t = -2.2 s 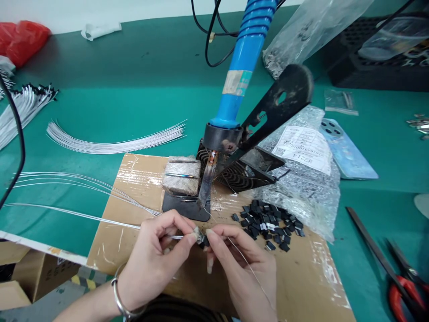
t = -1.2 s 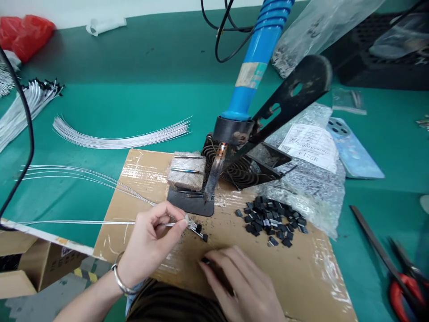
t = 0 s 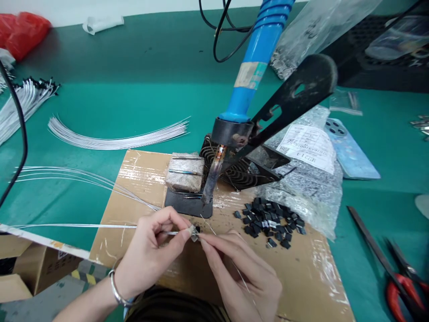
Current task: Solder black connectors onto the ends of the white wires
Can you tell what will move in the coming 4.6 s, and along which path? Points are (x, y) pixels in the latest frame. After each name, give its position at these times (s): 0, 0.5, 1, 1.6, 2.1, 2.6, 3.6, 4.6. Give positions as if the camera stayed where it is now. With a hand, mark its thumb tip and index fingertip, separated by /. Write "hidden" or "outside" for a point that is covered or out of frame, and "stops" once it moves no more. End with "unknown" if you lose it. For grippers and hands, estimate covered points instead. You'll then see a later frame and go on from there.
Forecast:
small black connector: (199, 237) (200, 238) (200, 239) (201, 239) (236, 235) (236, 235) (223, 229) (203, 228)
thin silver solder wire: (238, 271) (239, 272) (240, 269) (241, 269) hidden hidden (264, 257) (245, 255)
right hand: (204, 242)/(196, 235) (204, 242)/(196, 234) (205, 239)/(198, 233) (206, 239)/(198, 233) (301, 259)/(242, 250) unknown

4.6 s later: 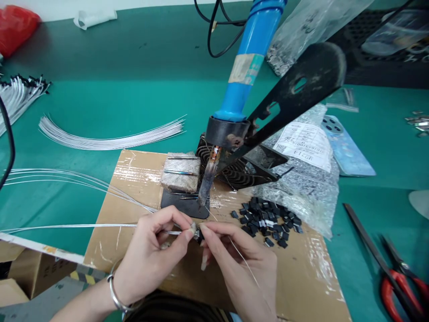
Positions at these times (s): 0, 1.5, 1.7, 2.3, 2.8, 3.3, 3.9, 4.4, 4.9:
bunch of white wires: (99, 225) (101, 215) (101, 213) (101, 208) stops
small black connector: (199, 230) (200, 218) (200, 213) (200, 208) stops
thin silver solder wire: (242, 258) (250, 283) (253, 279) (254, 272) (254, 273) (253, 271) (252, 275) stops
left hand: (192, 229)/(191, 240) (192, 216)/(191, 224) (191, 213)/(190, 219) (191, 207)/(191, 212) stops
right hand: (202, 225)/(198, 231) (220, 230)/(217, 247) (220, 225)/(221, 246) (217, 219)/(221, 241) (218, 220)/(221, 242) (217, 221)/(221, 243) (216, 222)/(218, 244) stops

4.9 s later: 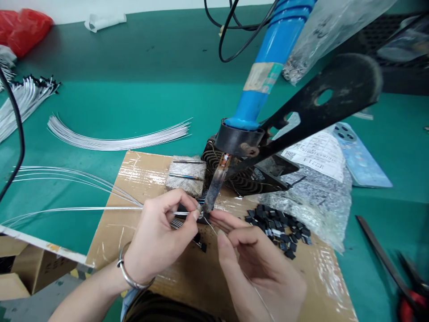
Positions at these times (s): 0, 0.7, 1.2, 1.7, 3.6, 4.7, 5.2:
thin silver solder wire: (255, 288) (252, 286) (250, 285) (248, 285) (245, 284) (238, 281) (237, 282)
right hand: (219, 229)/(221, 253) (218, 233)/(220, 251) (215, 235)/(219, 251) (212, 236)/(217, 250) (211, 236)/(216, 246) (213, 234)/(213, 244) (213, 231)/(212, 243)

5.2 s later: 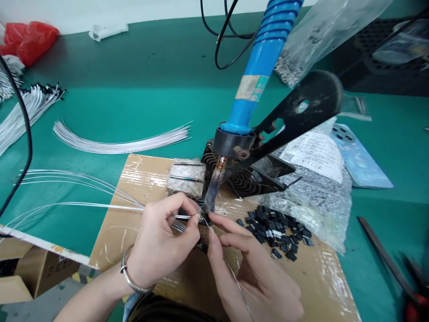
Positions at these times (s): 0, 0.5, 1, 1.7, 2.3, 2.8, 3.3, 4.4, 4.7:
small black connector: (206, 217) (206, 217) (206, 218) (205, 218) (206, 219) (201, 224) (193, 253) stops
thin silver solder wire: (237, 282) (236, 281) (235, 280) (234, 279) (234, 280) (254, 284) (297, 255) hidden hidden
bunch of white wires: hidden hidden hidden hidden hidden hidden hidden (120, 147) (94, 190)
left hand: (195, 217)/(198, 225) (195, 216)/(198, 224) (195, 216)/(198, 224) (195, 217)/(198, 226) (194, 217)/(197, 226) (190, 223)/(190, 229) (181, 226)/(189, 231) (126, 145)/(128, 150) (129, 218)/(123, 225)
right hand: (213, 232)/(213, 243) (214, 231)/(213, 242) (213, 232)/(212, 244) (214, 231)/(212, 241) (215, 231)/(211, 241) (268, 231)/(263, 237) (315, 255)/(288, 246) unknown

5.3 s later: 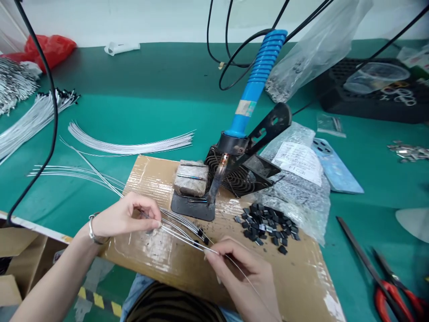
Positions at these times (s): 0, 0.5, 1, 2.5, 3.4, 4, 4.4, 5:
thin silver solder wire: (240, 270) (236, 269) (246, 250) (233, 258) (238, 255) (235, 248) (234, 248) (237, 251)
bunch of white wires: (131, 202) (127, 199) (127, 200) (126, 201) (120, 210) (120, 210) (120, 209) (123, 206)
left hand: (162, 224)/(156, 229) (188, 243)/(199, 240) (198, 231)/(200, 238) (196, 226)/(197, 235) (198, 225)/(195, 235) (200, 228)/(193, 237) (203, 229)/(194, 238) (201, 234)/(195, 241)
right hand: (207, 245)/(211, 268) (208, 247)/(207, 265) (255, 234)/(216, 239) (209, 232)/(202, 244) (214, 230)/(203, 226) (207, 227)/(200, 234) (209, 228)/(201, 235) (209, 232)/(204, 243)

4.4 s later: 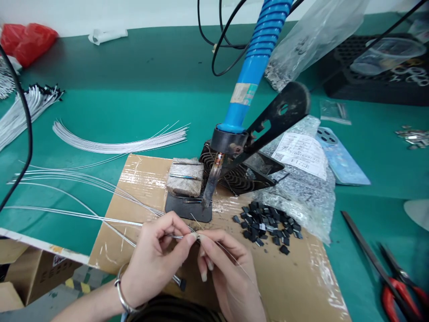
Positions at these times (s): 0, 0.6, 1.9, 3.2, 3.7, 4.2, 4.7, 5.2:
right hand: (203, 235)/(196, 241) (204, 238)/(199, 250) (204, 234)/(198, 247) (206, 233)/(196, 235) (201, 236)/(194, 240) (203, 236)/(196, 244) (201, 239)/(203, 257) (204, 238)/(198, 250)

